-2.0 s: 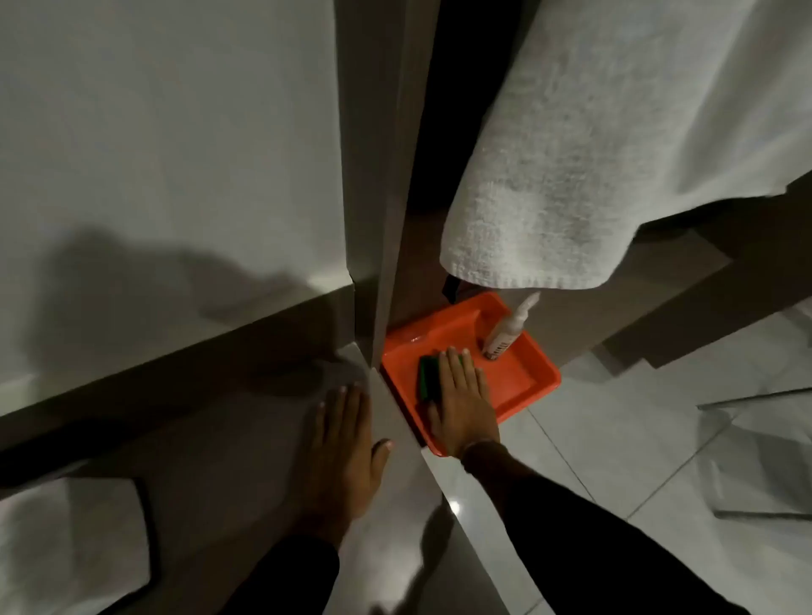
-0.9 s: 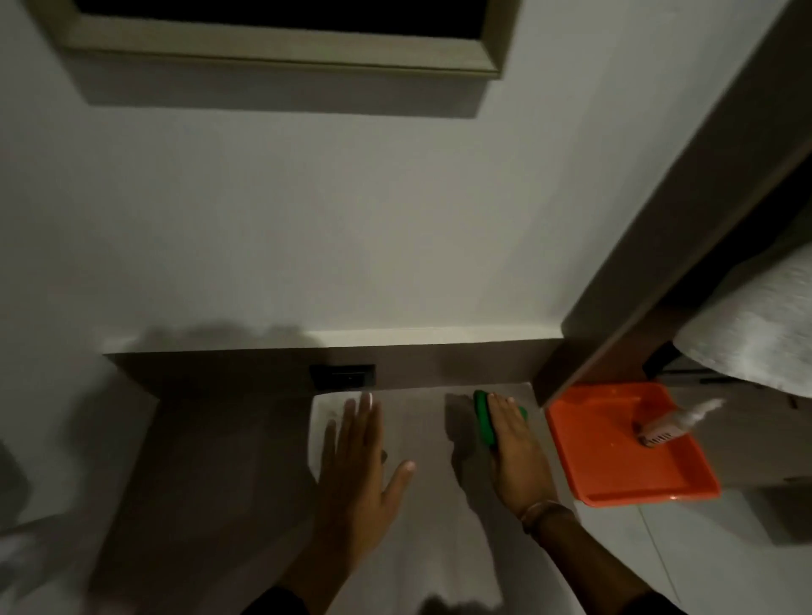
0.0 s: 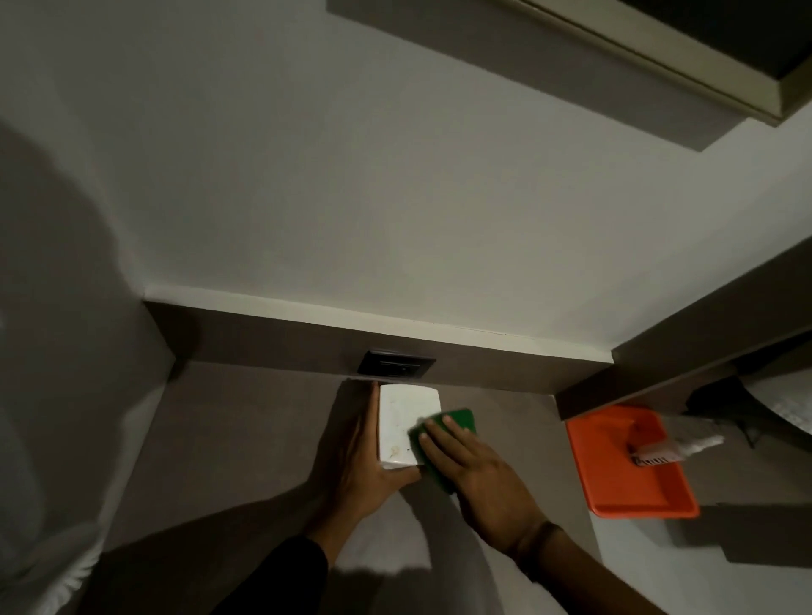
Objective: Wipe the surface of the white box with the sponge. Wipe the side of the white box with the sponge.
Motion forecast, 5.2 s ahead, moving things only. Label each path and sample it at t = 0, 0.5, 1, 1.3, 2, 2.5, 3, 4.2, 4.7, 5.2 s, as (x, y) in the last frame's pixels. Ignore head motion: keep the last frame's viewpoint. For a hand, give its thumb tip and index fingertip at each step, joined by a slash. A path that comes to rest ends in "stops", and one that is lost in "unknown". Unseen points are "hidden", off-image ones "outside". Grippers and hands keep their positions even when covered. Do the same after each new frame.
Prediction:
green sponge cloth: (443, 445) (431, 440) (440, 452) (421, 409) (431, 443) (428, 429) (410, 391) (450, 424) (502, 513) (481, 503)
left hand: (429, 472)/(389, 398) (422, 473)/(384, 405) (418, 475)/(383, 402) (423, 464)/(377, 394) (429, 474)/(394, 395) (429, 476)/(392, 394) (426, 470)/(371, 390) (428, 472)/(382, 392) (426, 450)/(396, 379) (439, 421)/(435, 395)
right hand: (457, 484)/(424, 432) (451, 471)/(417, 427) (466, 482)/(422, 446) (436, 438)/(399, 406) (457, 470)/(408, 450) (454, 461)/(416, 426) (422, 411)/(392, 378) (465, 445)/(445, 397) (512, 528)/(509, 477) (482, 515)/(508, 479)

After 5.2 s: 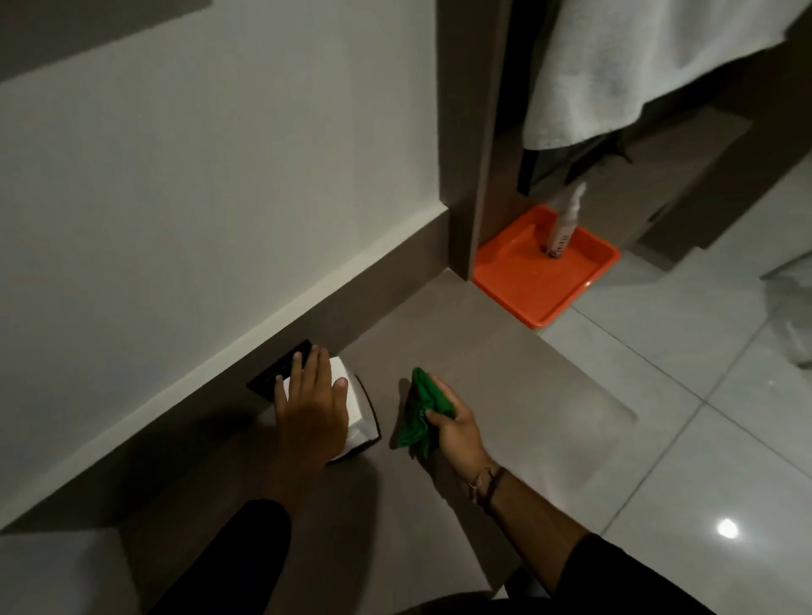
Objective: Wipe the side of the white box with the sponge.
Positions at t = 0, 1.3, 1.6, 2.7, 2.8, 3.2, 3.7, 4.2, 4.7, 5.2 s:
green sponge cloth: (422, 411) (376, 420) (383, 380) (388, 441) (389, 413) (385, 432) (373, 438) (374, 428) (380, 381) (386, 414)
left hand: (334, 388)/(325, 367) (352, 378)/(353, 345) (352, 380)/(351, 349) (354, 380)/(356, 348) stops
right hand: (430, 417)/(429, 375) (375, 448)/(379, 404) (380, 382)/(379, 362) (394, 433)/(395, 429) (393, 406)/(395, 401) (390, 423)/(380, 416) (395, 455)/(374, 417) (384, 437)/(376, 400) (385, 388)/(379, 359) (388, 404)/(382, 397)

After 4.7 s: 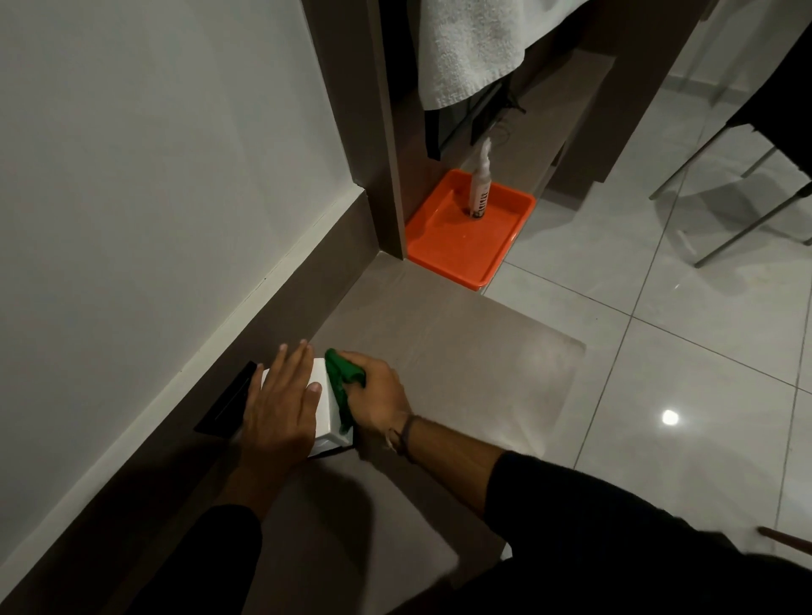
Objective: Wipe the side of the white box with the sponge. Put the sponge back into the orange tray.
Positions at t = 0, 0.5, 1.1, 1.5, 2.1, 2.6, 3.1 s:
green sponge cloth: (341, 382) (357, 413) (355, 406) (352, 429) (312, 395) (439, 257) (455, 236)
left hand: (311, 382)/(307, 348) (312, 384)/(307, 350) (311, 384)/(306, 350) (309, 385)/(305, 348) (286, 416)/(259, 401) (417, 303)/(387, 283) (429, 320)/(400, 300)
right hand: (349, 388)/(335, 360) (356, 402)/(348, 397) (353, 394)/(345, 385) (357, 430)/(343, 402) (332, 398)/(295, 385) (455, 265)/(429, 237) (452, 248)/(439, 232)

